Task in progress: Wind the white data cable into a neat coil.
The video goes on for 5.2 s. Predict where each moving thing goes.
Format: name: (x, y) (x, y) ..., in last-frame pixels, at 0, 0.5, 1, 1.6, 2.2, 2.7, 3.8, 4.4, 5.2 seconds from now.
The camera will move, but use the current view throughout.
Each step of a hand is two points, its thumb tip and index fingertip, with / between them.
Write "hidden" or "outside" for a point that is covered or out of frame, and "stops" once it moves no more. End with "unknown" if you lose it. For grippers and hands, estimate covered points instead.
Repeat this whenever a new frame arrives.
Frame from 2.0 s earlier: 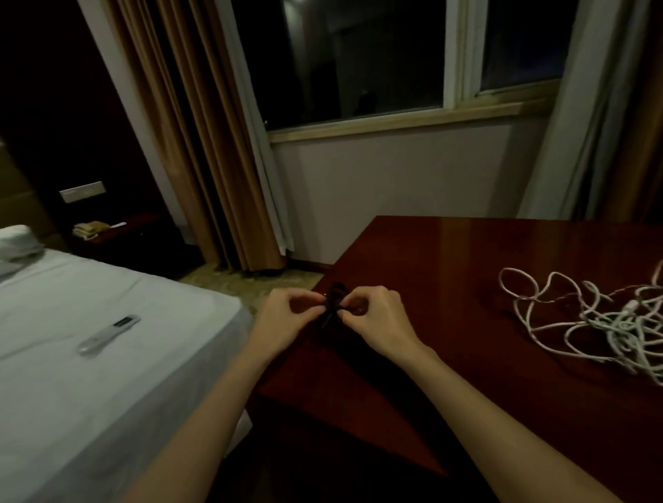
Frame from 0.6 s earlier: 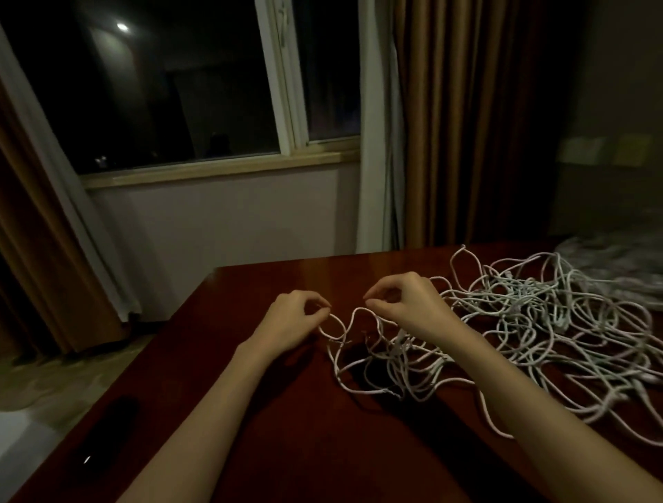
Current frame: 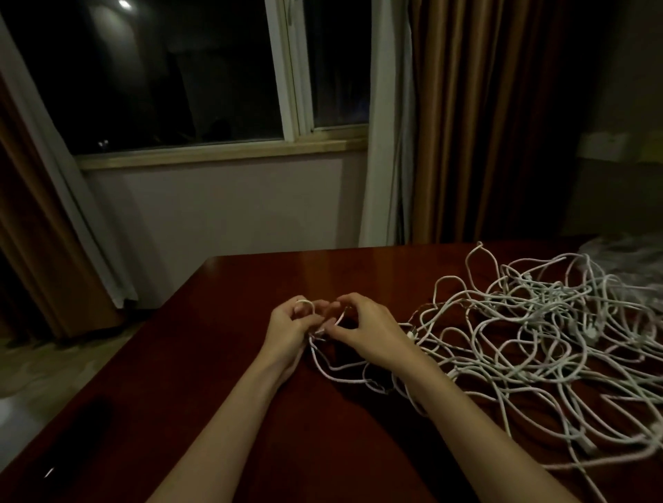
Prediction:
white data cable: (323, 330) (294, 312) (340, 324) (319, 312) (301, 305) (283, 319) (332, 318) (282, 315) (295, 311)
left hand: (320, 322)/(316, 317) (290, 280)/(293, 267) (332, 310)/(338, 318) (302, 288)/(294, 327) (296, 275)/(315, 283) (247, 271)/(248, 285) (356, 293)/(362, 303) (272, 274)/(273, 299) (281, 282)/(297, 299)
right hand: (323, 323)/(335, 294) (305, 329)/(325, 342) (352, 311)/(351, 317) (372, 317)/(355, 310) (318, 328)/(333, 271) (362, 309)/(363, 325) (359, 310)/(355, 311) (384, 298)/(379, 304) (378, 308)/(378, 305)

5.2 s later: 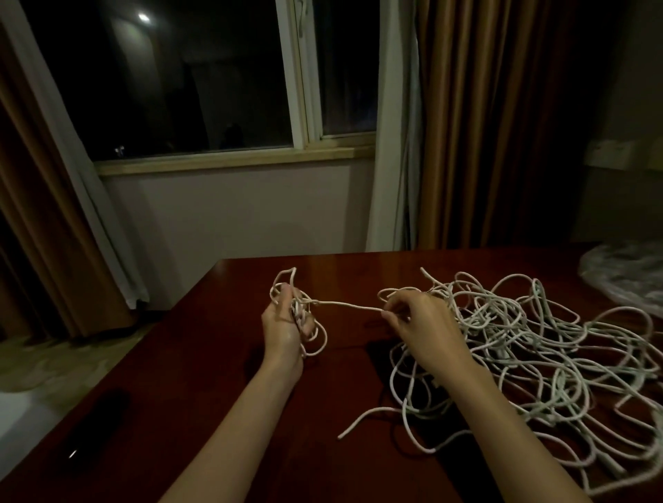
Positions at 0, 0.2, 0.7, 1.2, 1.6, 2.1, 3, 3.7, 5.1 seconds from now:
white data cable: (301, 310) (303, 310) (347, 316) (280, 318) (295, 319) (312, 313) (345, 341) (340, 328) (322, 343)
left hand: (289, 282)/(303, 299) (294, 283)/(310, 293) (365, 299)/(379, 315) (274, 295)/(280, 298) (289, 292)/(304, 297) (287, 293)/(302, 283) (354, 300)/(363, 295) (320, 278)/(350, 284) (312, 285)/(317, 305)
right hand: (381, 309)/(381, 307) (391, 301)/(387, 299) (363, 311)/(361, 291) (381, 299)/(377, 313) (376, 283)/(354, 315) (392, 285)/(374, 291) (364, 292)/(355, 319) (372, 289)/(367, 294) (334, 331)/(332, 325)

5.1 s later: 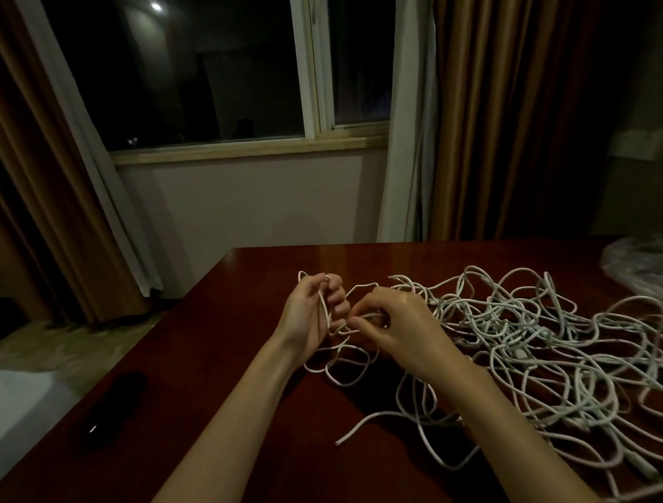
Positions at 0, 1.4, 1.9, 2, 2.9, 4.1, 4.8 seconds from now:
white data cable: (335, 330) (357, 325) (351, 331) (356, 319) (338, 341) (367, 332) (361, 323)
left hand: (325, 273)/(330, 292) (372, 282)/(389, 329) (376, 287)/(363, 319) (387, 292)/(375, 327) (307, 276)/(315, 294) (378, 282)/(405, 315) (388, 299)/(371, 330)
right hand: (347, 318)/(345, 313) (368, 304)/(364, 299) (382, 293)/(374, 296) (381, 291)/(373, 290) (356, 330)/(349, 319) (352, 338)/(362, 313) (378, 295)/(376, 305)

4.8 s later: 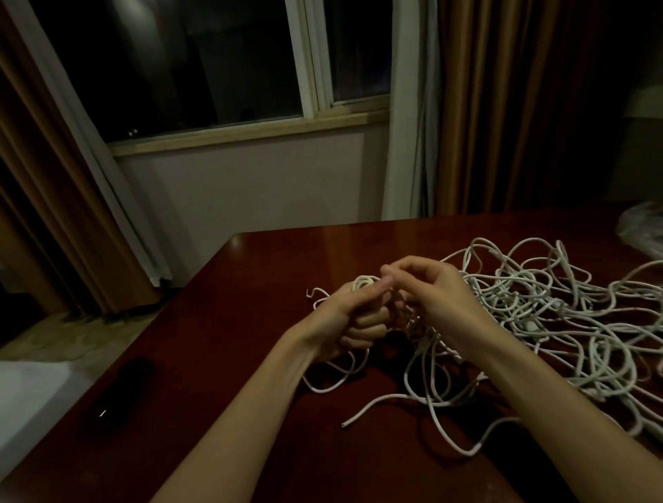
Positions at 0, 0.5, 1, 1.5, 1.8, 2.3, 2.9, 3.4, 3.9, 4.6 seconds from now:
white data cable: (363, 301) (356, 300) (350, 308) (335, 303) (334, 306) (336, 304) (355, 325) (343, 306) (347, 305) (368, 308)
left hand: (390, 274)/(373, 307) (351, 248)/(392, 262) (328, 254)/(345, 283) (313, 248)/(326, 276) (307, 247)/(317, 274) (333, 246)/(338, 280) (377, 257)/(389, 318) (358, 251)/(348, 294) (348, 243)/(341, 286) (390, 263)/(402, 301)
right hand: (380, 271)/(378, 281) (379, 283)/(375, 272) (364, 298)/(356, 288) (356, 305)/(349, 296) (347, 318)/(348, 295) (337, 320)/(326, 315) (347, 325)/(353, 297) (362, 295)/(356, 292) (372, 306)/(366, 309) (377, 281)/(385, 279)

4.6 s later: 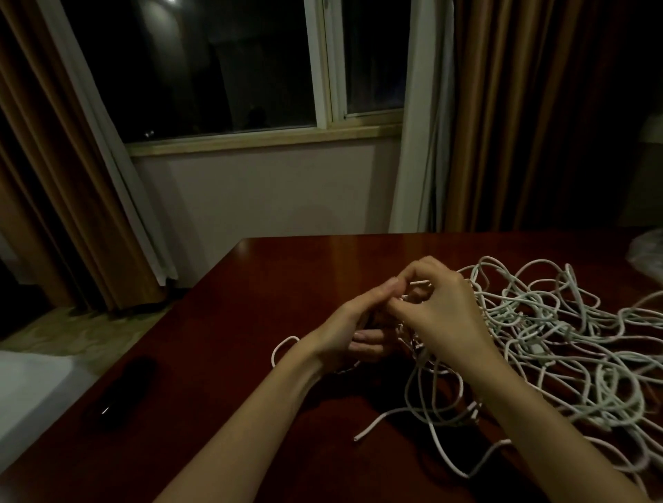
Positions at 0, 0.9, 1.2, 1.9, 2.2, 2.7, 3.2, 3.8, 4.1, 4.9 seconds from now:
white data cable: (373, 322) (363, 312) (348, 314) (337, 310) (350, 318) (361, 318) (364, 321) (369, 313) (375, 309) (352, 298)
left hand: (398, 278)/(407, 317) (355, 267)/(397, 282) (321, 269)/(331, 291) (336, 264)/(342, 299) (353, 264)/(358, 303) (365, 268)/(368, 311) (378, 276)/(381, 320) (382, 275)/(391, 321) (396, 295)/(369, 328) (338, 253)/(366, 275)
right hand: (383, 295)/(391, 294) (376, 309)/(367, 297) (369, 312)/(366, 300) (353, 336)/(347, 328) (354, 335)/(352, 321) (375, 313)/(378, 304) (366, 319)/(368, 310) (385, 289)/(380, 296) (385, 293)/(389, 299) (370, 307)/(364, 310)

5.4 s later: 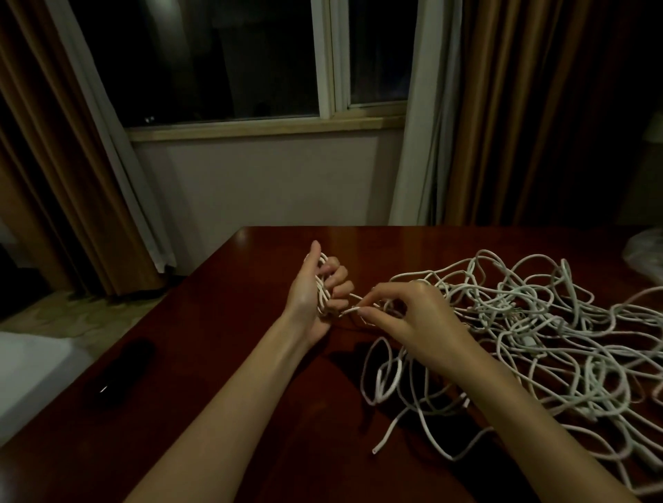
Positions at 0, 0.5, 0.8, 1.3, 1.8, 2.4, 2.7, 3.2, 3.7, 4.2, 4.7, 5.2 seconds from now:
white data cable: (325, 289) (360, 292) (364, 313) (355, 291) (334, 279) (342, 289) (343, 292) (329, 288) (342, 291) (355, 312) (341, 283) (341, 281)
left hand: (319, 239)/(325, 275) (374, 262)/(377, 297) (387, 276)/(388, 320) (387, 293)/(367, 316) (344, 245)/(337, 286) (343, 244)/(382, 259) (329, 238)/(343, 270) (339, 242)/(336, 277) (359, 254)/(355, 292) (385, 265)/(381, 313) (375, 285)/(346, 300) (374, 273)/(351, 295)
right hand: (355, 308)/(352, 308) (349, 323)/(348, 309) (363, 313)/(373, 308) (378, 289)/(373, 289) (369, 281)/(372, 311) (386, 271)/(377, 267) (363, 302)/(354, 296) (346, 320)/(346, 316) (351, 324)/(352, 312) (362, 301)/(372, 293) (394, 271)/(395, 265) (358, 317)/(346, 306)

